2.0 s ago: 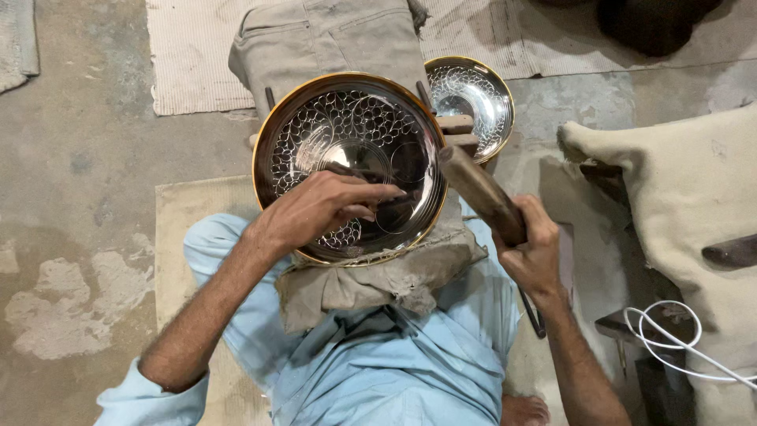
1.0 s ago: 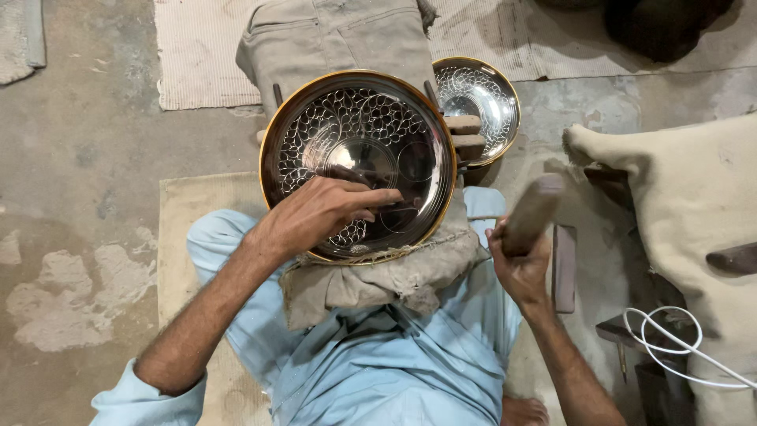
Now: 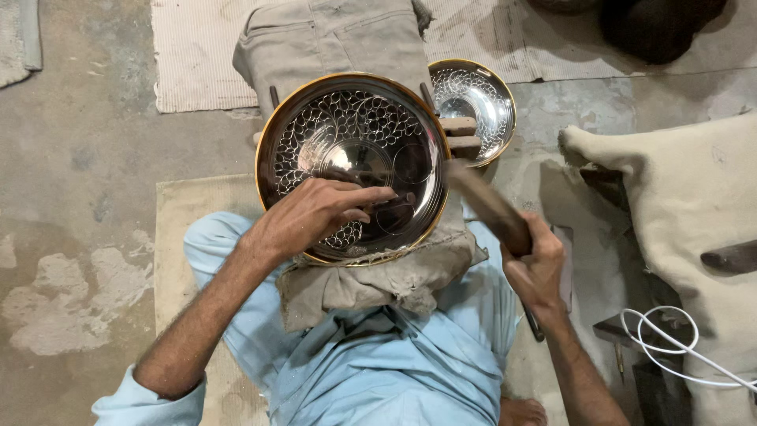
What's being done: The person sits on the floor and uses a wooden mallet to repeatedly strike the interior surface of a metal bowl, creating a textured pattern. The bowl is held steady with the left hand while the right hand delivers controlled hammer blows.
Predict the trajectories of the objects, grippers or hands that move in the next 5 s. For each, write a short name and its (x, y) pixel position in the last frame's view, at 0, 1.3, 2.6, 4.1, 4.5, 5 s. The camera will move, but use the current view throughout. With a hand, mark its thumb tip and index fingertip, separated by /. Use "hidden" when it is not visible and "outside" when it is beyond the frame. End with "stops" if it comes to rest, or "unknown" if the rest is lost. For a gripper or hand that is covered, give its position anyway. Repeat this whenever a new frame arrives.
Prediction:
wooden mallet stick: (502, 221) (529, 229) (491, 240) (461, 163) (435, 143) (463, 152)
small metal chisel: (393, 200) (392, 209) (393, 206) (337, 194) (333, 196) (323, 199)
left hand: (356, 220)/(394, 191) (365, 225)/(398, 196) (359, 228)/(395, 191) (344, 220)/(331, 180) (342, 220)/(326, 184) (343, 217)/(316, 183)
right hand: (504, 235)/(508, 217) (494, 241)/(509, 229) (509, 268)/(511, 237) (492, 201)/(486, 150) (467, 158)/(445, 112) (482, 157)/(435, 127)

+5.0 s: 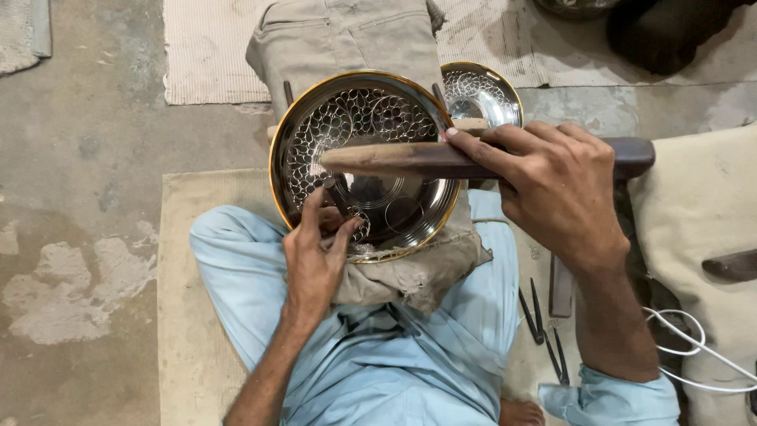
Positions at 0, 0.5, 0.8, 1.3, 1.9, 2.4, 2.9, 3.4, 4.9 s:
wooden mallet stick: (485, 160) (487, 167) (484, 172) (482, 193) (537, 247) (485, 189) (469, 144) (482, 173) (472, 151)
small metal chisel: (338, 200) (345, 202) (355, 199) (362, 206) (396, 224) (354, 195) (354, 197) (334, 187) (347, 186)
left hand: (357, 219)/(331, 184) (356, 221)/(338, 183) (359, 224)/(347, 186) (360, 228)/(356, 187) (358, 243)/(406, 210) (359, 222)/(347, 179) (358, 224)/(346, 184) (348, 207)/(334, 166) (355, 210)/(340, 171)
right hand: (504, 165)/(459, 134) (499, 175)/(461, 147) (497, 181)/(473, 151) (512, 209)/(487, 172) (513, 247)/(525, 229) (499, 218)/(506, 174) (500, 186)/(498, 133) (517, 213)/(509, 153) (501, 187)/(492, 138)

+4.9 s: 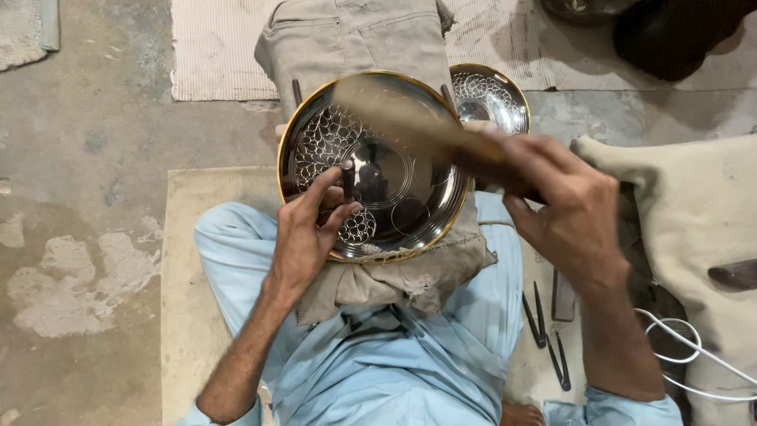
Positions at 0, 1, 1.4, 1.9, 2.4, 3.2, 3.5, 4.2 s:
wooden mallet stick: (473, 149) (498, 167) (481, 174) (496, 236) (498, 242) (508, 256) (469, 295) (498, 254)
small metal chisel: (348, 183) (349, 183) (346, 181) (387, 209) (382, 198) (395, 209) (396, 222) (387, 205)
left hand: (356, 207)/(342, 168) (352, 204)/(341, 165) (352, 201)/(342, 158) (360, 229)/(397, 196) (366, 226)/(387, 186) (356, 230)/(398, 199) (365, 229)/(402, 212) (366, 227)/(394, 191)
right hand: (502, 185)/(492, 135) (500, 177)/(474, 150) (519, 205)/(518, 156) (497, 281)/(517, 229) (500, 273)/(520, 228) (484, 291)/(509, 247) (472, 341)/(484, 296) (493, 296)/(513, 251)

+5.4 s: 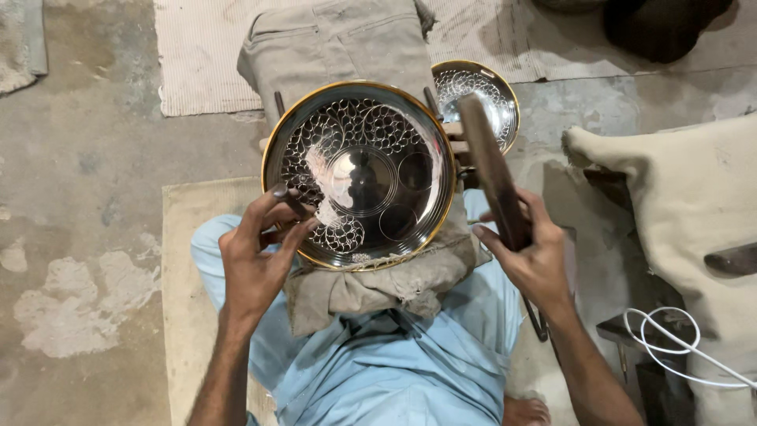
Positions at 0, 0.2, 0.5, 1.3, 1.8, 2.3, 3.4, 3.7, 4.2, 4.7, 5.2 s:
wooden mallet stick: (502, 201) (457, 184) (459, 145) (501, 253) (516, 284) (531, 253) (472, 173) (478, 168) (496, 200) (525, 244) (484, 186)
small metal chisel: (295, 205) (295, 212) (330, 213) (414, 234) (416, 246) (401, 227) (356, 211) (364, 206) (377, 216) (398, 226) (306, 196)
left hand: (309, 223)/(286, 186) (313, 231)/(289, 195) (340, 236)/(324, 195) (389, 248)/(421, 223) (390, 253)/(425, 233) (384, 247)/(412, 218) (369, 230)/(346, 195) (371, 229)/(360, 192) (380, 237)/(379, 194) (389, 252)/(410, 213) (323, 207)/(295, 180)
right hand: (476, 229)/(501, 190) (445, 216)/(462, 174) (444, 179)/(468, 133) (508, 277)/(514, 245) (504, 283)/(522, 266) (507, 268)/(526, 252) (488, 179)/(442, 153) (493, 177)/(468, 144) (513, 215)/(504, 174) (522, 259)/(535, 221) (462, 214)/(478, 187)

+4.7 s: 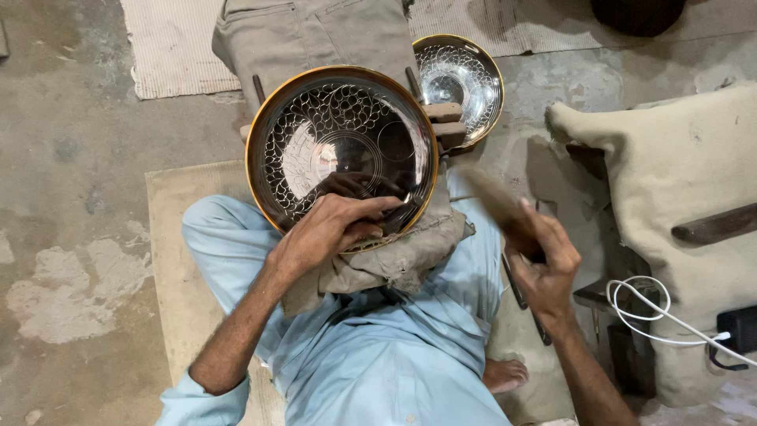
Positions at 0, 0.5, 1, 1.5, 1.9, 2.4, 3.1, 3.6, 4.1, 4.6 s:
wooden mallet stick: (513, 225) (474, 168) (454, 168) (470, 175) (467, 195) (479, 201) (454, 163) (440, 147) (438, 143) (408, 128)
small metal chisel: (388, 209) (295, 181) (296, 132) (359, 190) (381, 198) (379, 203) (354, 192) (334, 191) (323, 198) (316, 205)
left hand: (380, 236)/(400, 197) (313, 192)/(282, 165) (309, 144)/(284, 117) (360, 217)/(353, 173) (366, 222)/(382, 184) (362, 223)/(383, 187) (350, 214)/(348, 176) (337, 213)/(324, 178) (342, 214)/(318, 194) (338, 211)/(308, 194)
right hand: (510, 239)/(524, 203) (452, 196)/(468, 169) (431, 207)/(448, 180) (470, 216)/(483, 162) (479, 227)/(479, 177) (494, 224)/(498, 183) (482, 182)/(464, 141) (455, 151)/(406, 126) (433, 142)/(399, 130) (416, 132)/(380, 98)

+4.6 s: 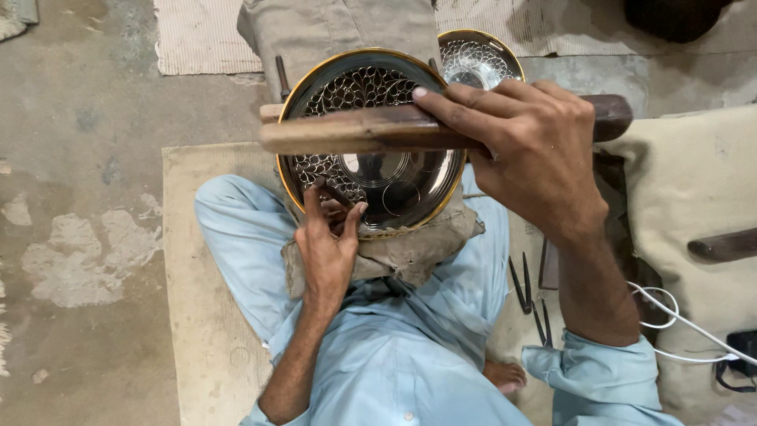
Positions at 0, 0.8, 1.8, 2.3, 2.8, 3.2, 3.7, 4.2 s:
wooden mallet stick: (447, 127) (456, 134) (466, 126) (490, 152) (465, 135) (477, 150) (493, 134) (505, 147)
small metal chisel: (338, 198) (349, 193) (370, 184) (358, 192) (362, 190) (375, 182) (384, 185) (396, 189)
left hand: (360, 205)/(331, 187) (365, 210)/(339, 178) (374, 215)/(360, 178) (375, 209)/(346, 174) (380, 209)/(353, 178) (384, 208)/(369, 172) (384, 211)/(377, 172) (390, 214)/(390, 173)
right hand: (453, 132)/(422, 95) (458, 137)/(423, 106) (497, 155)/(483, 104) (496, 153)/(457, 130) (484, 153)/(455, 110) (506, 159)/(481, 119) (525, 180)/(523, 118) (512, 195)/(525, 138)

